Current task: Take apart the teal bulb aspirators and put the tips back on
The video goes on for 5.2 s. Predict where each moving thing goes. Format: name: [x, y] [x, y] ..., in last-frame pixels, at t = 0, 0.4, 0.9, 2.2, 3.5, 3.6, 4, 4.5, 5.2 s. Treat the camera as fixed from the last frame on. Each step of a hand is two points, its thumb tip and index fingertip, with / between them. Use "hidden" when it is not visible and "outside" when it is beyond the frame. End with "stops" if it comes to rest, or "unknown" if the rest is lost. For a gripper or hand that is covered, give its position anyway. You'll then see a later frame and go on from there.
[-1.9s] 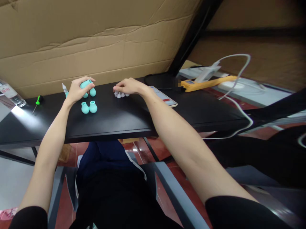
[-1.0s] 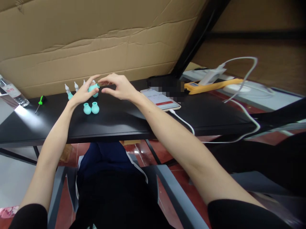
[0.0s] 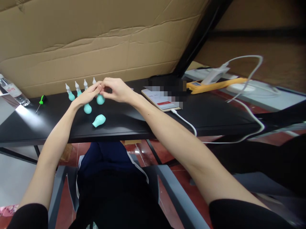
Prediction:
teal aspirator bulb: [100, 99] [100, 107] [101, 107] [98, 108] stops
teal aspirator bulb: [99, 121] [99, 121] [112, 95] [106, 106] stops
left hand: [102, 85]/[106, 89] [106, 103]/[107, 100] [108, 104]/[111, 101] [108, 89]/[107, 92] [104, 85]/[110, 92] [103, 83]/[110, 91] [101, 77]/[109, 88] [91, 70]/[96, 78] [75, 71]/[84, 77]
right hand: [98, 94]/[100, 95] [95, 116]/[89, 109] [102, 102]/[98, 97] [96, 111]/[99, 106] [101, 111]/[97, 93] [101, 112]/[97, 92] [102, 113]/[96, 97] [103, 113]/[97, 98] [96, 82]/[92, 79]

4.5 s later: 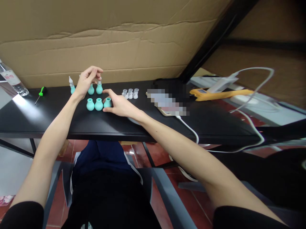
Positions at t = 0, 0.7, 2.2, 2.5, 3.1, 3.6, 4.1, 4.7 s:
teal aspirator bulb: [99, 90] [99, 90] [99, 79] [96, 77] [100, 84] [98, 79] [97, 81] [98, 82]
clear aspirator connector: [99, 83] [99, 83] [107, 81] [104, 75] [109, 84] [110, 84] [117, 92] [118, 93]
white aspirator tip: [100, 78] [100, 78] [120, 97] stops
left hand: [97, 64]/[101, 74] [80, 62]/[88, 71] [101, 83]/[104, 78] [100, 80]/[101, 75] [103, 87]/[105, 84] [104, 82]/[104, 81] [102, 85]/[102, 80] [103, 85]/[103, 80]
right hand: [104, 110]/[100, 95] [100, 78]/[96, 73] [121, 94]/[118, 98] [118, 93]/[115, 94] [102, 86]/[105, 87] [108, 86]/[106, 86] [119, 91]/[114, 91] [113, 89]/[117, 90]

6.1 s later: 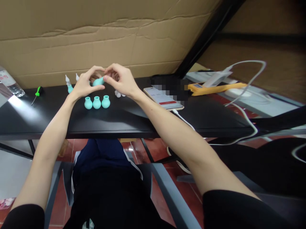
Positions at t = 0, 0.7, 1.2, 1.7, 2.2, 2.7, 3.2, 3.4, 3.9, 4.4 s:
teal aspirator bulb: [98, 82] [114, 95] [114, 101] stops
teal aspirator bulb with clear connector: [88, 89] [88, 89] [88, 89] [88, 89] [88, 89] [88, 88] [89, 81] [87, 71] [93, 76] [95, 78]
white aspirator tip: hidden [87, 77] [87, 77] [87, 77] [87, 77] [88, 77] [87, 70] [91, 66] [105, 79] [108, 80]
left hand: [104, 88]/[103, 72] [87, 70]/[86, 67] [86, 82]/[89, 70] [88, 84]/[89, 71] [88, 84]/[89, 70] [89, 83]/[90, 71] [90, 74]/[89, 62] [93, 71]/[92, 59] [99, 80]/[104, 75] [101, 82]/[108, 73]
right hand: [98, 77]/[102, 77] [112, 94]/[108, 91] [111, 102]/[106, 96] [111, 102]/[106, 96] [108, 96]/[104, 92] [108, 95]/[104, 91] [108, 90]/[105, 87] [109, 83]/[106, 80] [104, 86]/[103, 80] [102, 83]/[106, 84]

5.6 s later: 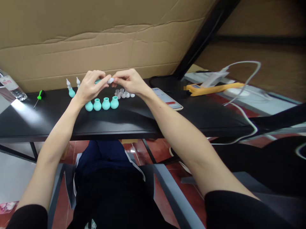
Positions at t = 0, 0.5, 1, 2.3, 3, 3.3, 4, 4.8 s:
teal aspirator bulb with clear connector: [98, 81] [97, 81] [92, 78] hidden hidden hidden hidden hidden
left hand: [105, 86]/[110, 77] [103, 84]/[110, 75] [99, 82]/[105, 74] [105, 85]/[105, 85] [105, 87]/[106, 86] [104, 86]/[106, 85] [105, 86]/[106, 87] [103, 83]/[105, 83]
right hand: [108, 81]/[110, 87] [110, 82]/[111, 88] [107, 81]/[109, 87] [102, 88]/[107, 92] [102, 87]/[109, 91] [102, 86]/[109, 90] stops

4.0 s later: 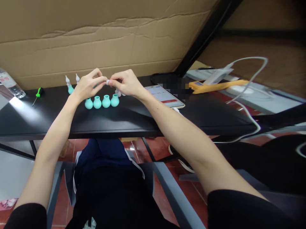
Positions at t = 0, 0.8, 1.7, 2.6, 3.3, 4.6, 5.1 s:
teal aspirator bulb with clear connector: hidden hidden [98, 86] [98, 91] [99, 89] [102, 92] [101, 91]
left hand: [105, 83]/[106, 84] [103, 80]/[105, 80] [106, 79]/[105, 78] [108, 82]/[105, 82] [108, 81]/[105, 78] [111, 84]/[109, 82] [111, 81]/[107, 80]

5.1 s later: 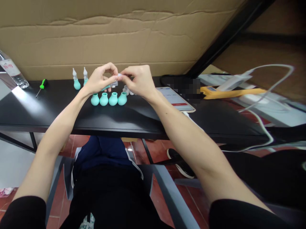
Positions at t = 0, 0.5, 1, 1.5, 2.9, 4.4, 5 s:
teal aspirator bulb with clear connector: [108, 87] [107, 84] [106, 84] [104, 84] [100, 81] [100, 74] [98, 73]
white aspirator tip: [120, 77] [119, 71] [117, 72] [117, 72] [113, 74] [127, 80] [126, 93]
left hand: [120, 77]/[116, 76] [120, 75]/[116, 71] [119, 75]/[110, 72] [120, 75]/[112, 73] [118, 78]/[106, 75] [112, 71]/[108, 73] [104, 73]/[106, 75]
right hand: [113, 77]/[117, 82] [116, 66]/[117, 81] [115, 65]/[119, 82] [117, 70]/[118, 83] [111, 74]/[108, 80] [124, 79]/[123, 82] [129, 92]/[124, 96]

